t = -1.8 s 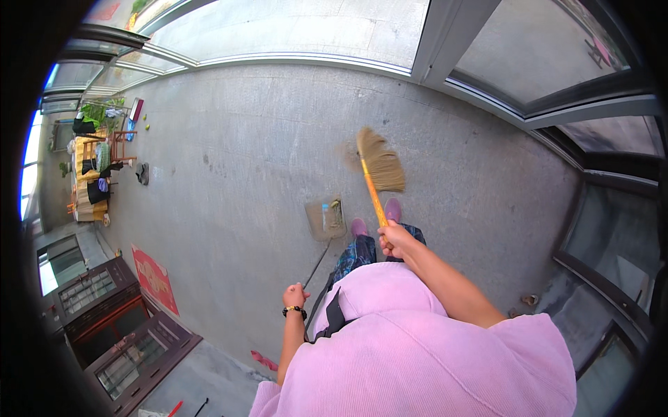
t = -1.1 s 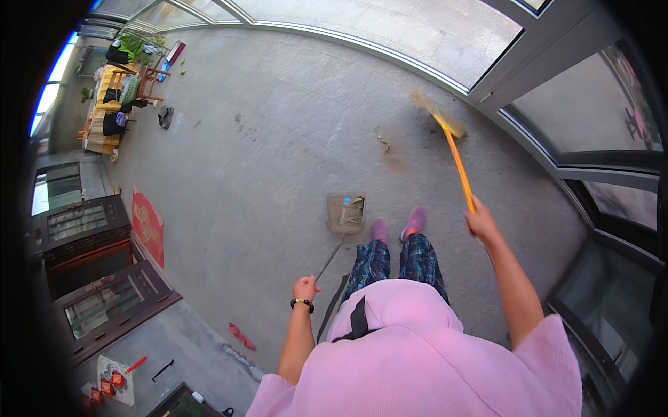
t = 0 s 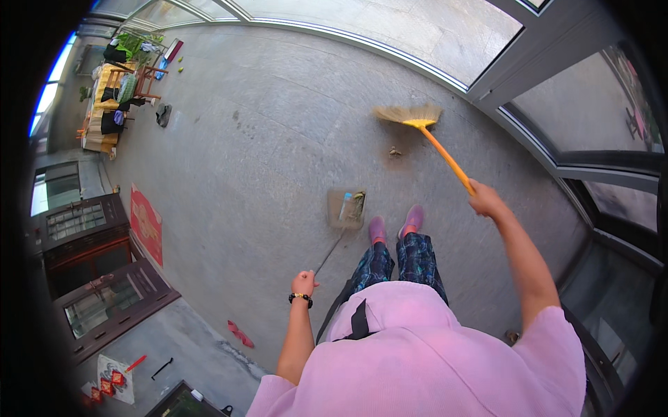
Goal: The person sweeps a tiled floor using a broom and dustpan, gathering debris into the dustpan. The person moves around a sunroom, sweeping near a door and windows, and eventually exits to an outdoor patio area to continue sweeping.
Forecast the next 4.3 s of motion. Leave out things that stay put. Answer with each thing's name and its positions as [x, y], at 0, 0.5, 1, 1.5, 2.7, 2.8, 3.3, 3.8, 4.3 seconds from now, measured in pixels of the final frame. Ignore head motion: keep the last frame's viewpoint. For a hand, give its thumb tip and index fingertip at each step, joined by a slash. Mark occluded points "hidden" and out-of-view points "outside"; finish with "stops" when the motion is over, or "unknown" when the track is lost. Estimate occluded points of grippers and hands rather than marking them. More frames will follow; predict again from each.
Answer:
straw broom with orange handle: [428, 133] [444, 161] [457, 169] [426, 180] [442, 157] [430, 161] [395, 193] [447, 219] [384, 231]
long-handled gray dustpan: [347, 208] [352, 203] [362, 191] [368, 174] [351, 183] [352, 180] [343, 183] [350, 196] [350, 195]
left hand: [311, 271]/[313, 279] [317, 251]/[314, 258] [333, 208]/[327, 211] [345, 185]/[338, 187] [324, 201]/[318, 203] [326, 199]/[320, 201] [324, 202]/[318, 204] [320, 216]/[315, 216] [327, 216]/[321, 216]
right hand: [477, 200]/[471, 186] [500, 252]/[499, 233] [463, 239]/[468, 225] [439, 261]/[442, 244] [458, 238]/[463, 223] [445, 236]/[449, 221] [465, 303]/[467, 280] [442, 299]/[451, 285] [442, 324]/[445, 307]

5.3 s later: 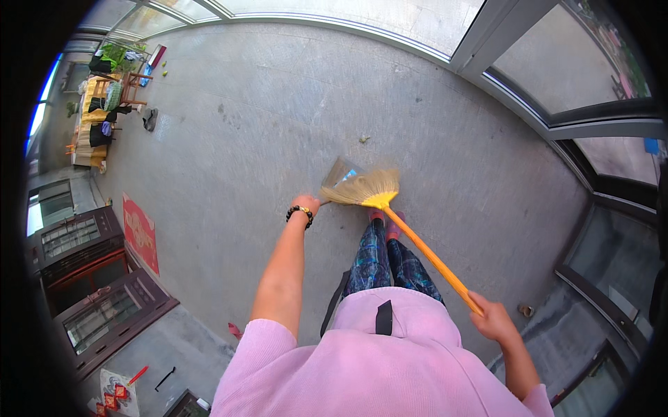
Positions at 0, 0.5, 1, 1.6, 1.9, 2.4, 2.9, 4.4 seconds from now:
straw broom with orange handle: [388, 211] [428, 146] [369, 206] [437, 212] [384, 224] [337, 189] [326, 169] [441, 250]
long-handled gray dustpan: [342, 179] [343, 189] [329, 194] [329, 206] [324, 212] [311, 215] [301, 216] [328, 144]
left hand: [316, 201]/[311, 204] [307, 212]/[303, 215] [305, 212]/[300, 214] [292, 233]/[289, 237] [296, 236]/[293, 238] [287, 248]/[285, 251] [281, 246]/[282, 249] [280, 222]/[282, 228]
right hand: [474, 315]/[473, 293] [467, 239]/[468, 221] [439, 282]/[438, 265] [445, 305]/[453, 290] [410, 298]/[415, 283] [425, 281]/[426, 260] [377, 220]/[375, 211] [448, 331]/[450, 324]

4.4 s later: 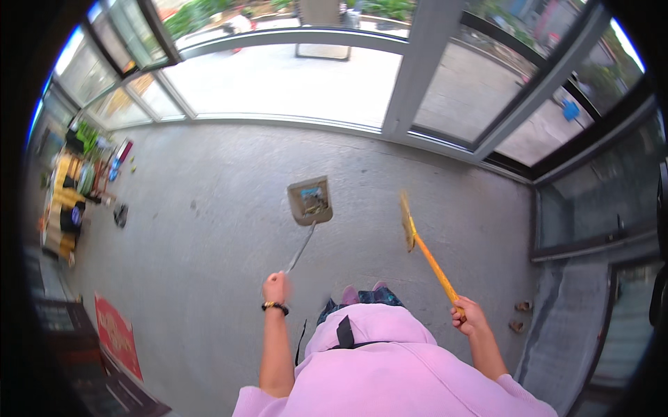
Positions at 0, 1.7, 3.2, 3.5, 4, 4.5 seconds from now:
straw broom with orange handle: [420, 243] [174, 187] [492, 272] [531, 249] [557, 200] [580, 141]
long-handled gray dustpan: [310, 201] [189, 272] [386, 167] [457, 165] [502, 161] [524, 150]
left hand: [280, 275]/[282, 281] [217, 348]/[215, 349] [316, 186]/[314, 195] [402, 165]/[398, 173] [478, 156]/[472, 161] [511, 152]/[505, 156]
right hand: [457, 301]/[456, 298] [204, 209]/[204, 212] [511, 291]/[502, 288] [567, 256]/[557, 249] [581, 219]/[581, 218] [582, 113]/[581, 115]

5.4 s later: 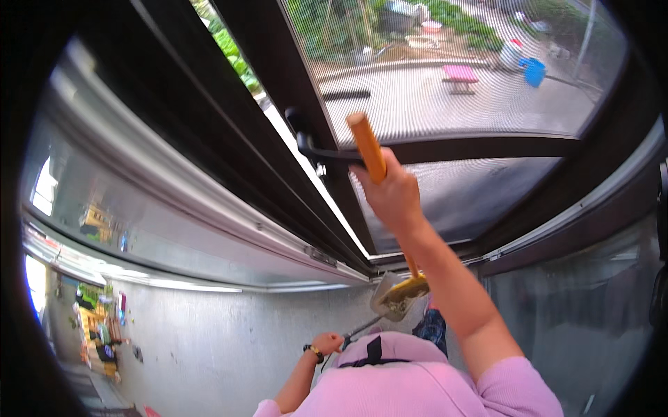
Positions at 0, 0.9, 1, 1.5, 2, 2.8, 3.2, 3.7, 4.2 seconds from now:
straw broom with orange handle: [411, 266] [471, 209] [469, 212] [458, 196] [404, 145] [417, 63] [445, 70] [431, 71] [430, 92]
long-handled gray dustpan: [392, 296] [405, 214] [400, 192] [354, 151] [335, 157] [331, 129] [322, 106] [314, 105] [341, 98]
brown-framed screen door: [449, 136] [476, 131] [480, 125] [488, 114] [488, 114] [495, 87] [491, 106] [454, 70] [449, 63]
left hand: [344, 340]/[340, 346] [379, 275]/[382, 281] [374, 257]/[377, 264] [349, 194]/[351, 198] [322, 192]/[324, 197] [317, 153]/[319, 156] [299, 126]/[299, 129] [284, 120]/[282, 121] [297, 102]/[295, 103]
right hand: [361, 168]/[373, 158] [489, 202]/[488, 200] [498, 203]/[498, 200] [504, 214]/[503, 218] [405, 148]/[407, 149] [440, 84]/[442, 83] [470, 79]/[472, 81] [417, 84]/[416, 85] [407, 97]/[405, 97]

